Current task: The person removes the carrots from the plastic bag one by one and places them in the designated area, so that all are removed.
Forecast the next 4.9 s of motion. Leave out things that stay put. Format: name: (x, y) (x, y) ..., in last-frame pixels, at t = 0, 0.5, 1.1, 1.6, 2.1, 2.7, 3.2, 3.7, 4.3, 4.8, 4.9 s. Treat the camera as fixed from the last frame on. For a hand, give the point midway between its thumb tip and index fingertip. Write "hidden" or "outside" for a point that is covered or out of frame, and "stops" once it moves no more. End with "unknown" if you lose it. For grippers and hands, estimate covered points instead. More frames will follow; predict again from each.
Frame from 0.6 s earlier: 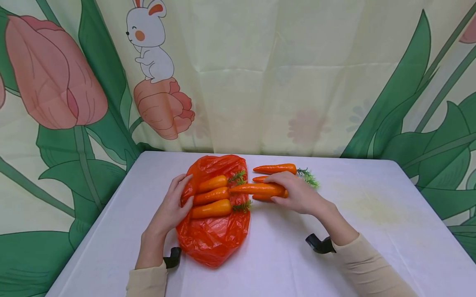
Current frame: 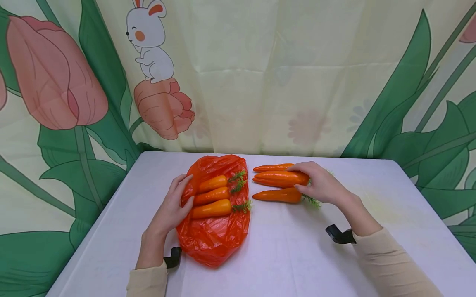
orange toy carrot with green leaves: (285, 177) (306, 170) (327, 166) (336, 168) (338, 172) stops
right hand: (296, 180) (314, 172) (335, 169) (347, 170) (349, 173) (346, 174) (345, 174) (346, 172) (337, 168) (312, 165) (305, 166)

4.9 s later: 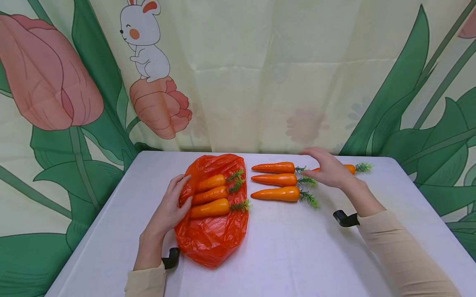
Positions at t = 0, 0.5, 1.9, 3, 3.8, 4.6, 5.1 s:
orange toy carrot with green leaves: (212, 210) (212, 210) (212, 209) (211, 209) (212, 209) (226, 192) (241, 190)
right hand: (303, 164) (259, 179) (216, 207) (217, 210) (219, 209) (238, 193) (251, 191)

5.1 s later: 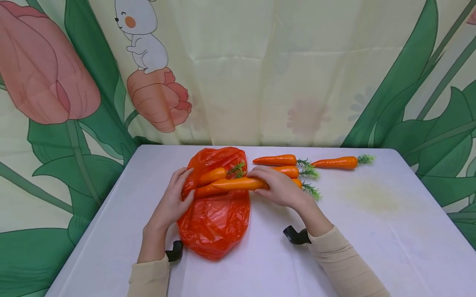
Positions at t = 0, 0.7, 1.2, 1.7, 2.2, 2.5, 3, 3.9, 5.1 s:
orange toy carrot with green leaves: (242, 184) (273, 192) (279, 198) (280, 203) (281, 204) (281, 201) stops
right hand: (252, 185) (284, 195) (292, 199) (292, 205) (295, 206) (296, 204) (298, 202) (273, 191) (219, 189)

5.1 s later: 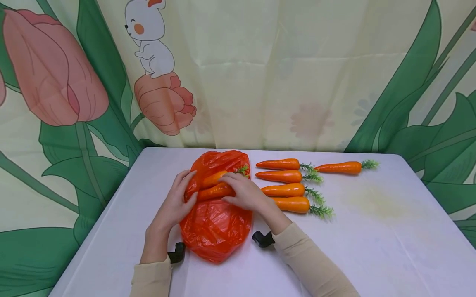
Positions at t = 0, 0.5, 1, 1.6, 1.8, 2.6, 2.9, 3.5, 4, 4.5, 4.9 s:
orange toy carrot with green leaves: (215, 192) (214, 194) (214, 196) (218, 191) (222, 188) (257, 177) (279, 175) (317, 175) (333, 175) (345, 175) (350, 178)
right hand: (222, 191) (221, 193) (221, 196) (225, 191) (228, 189) (268, 178) (291, 177) (328, 178) (347, 178) (357, 178) (362, 180)

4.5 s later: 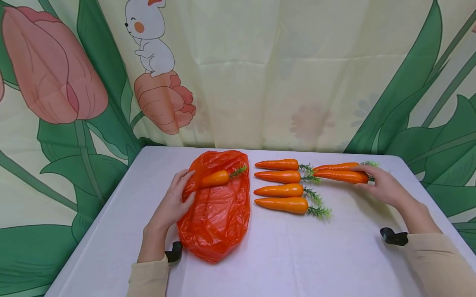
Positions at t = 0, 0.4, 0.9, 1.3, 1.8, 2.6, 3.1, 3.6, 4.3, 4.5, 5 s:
right hand: (356, 179) (361, 182) (360, 184) (364, 185) (360, 182) (358, 178) (332, 165) (298, 155) (258, 155) (248, 157) (228, 166)

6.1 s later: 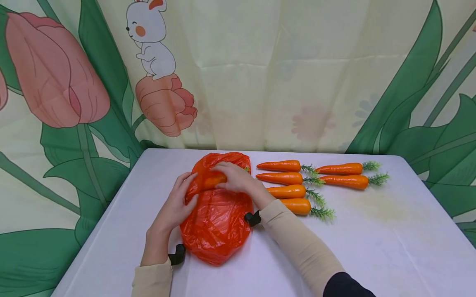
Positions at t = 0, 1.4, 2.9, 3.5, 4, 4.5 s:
orange toy carrot with green leaves: (213, 181) (215, 179) (279, 168) (306, 172) (322, 179) (335, 183)
right hand: (215, 179) (222, 178) (287, 169) (314, 174) (329, 181) (344, 187)

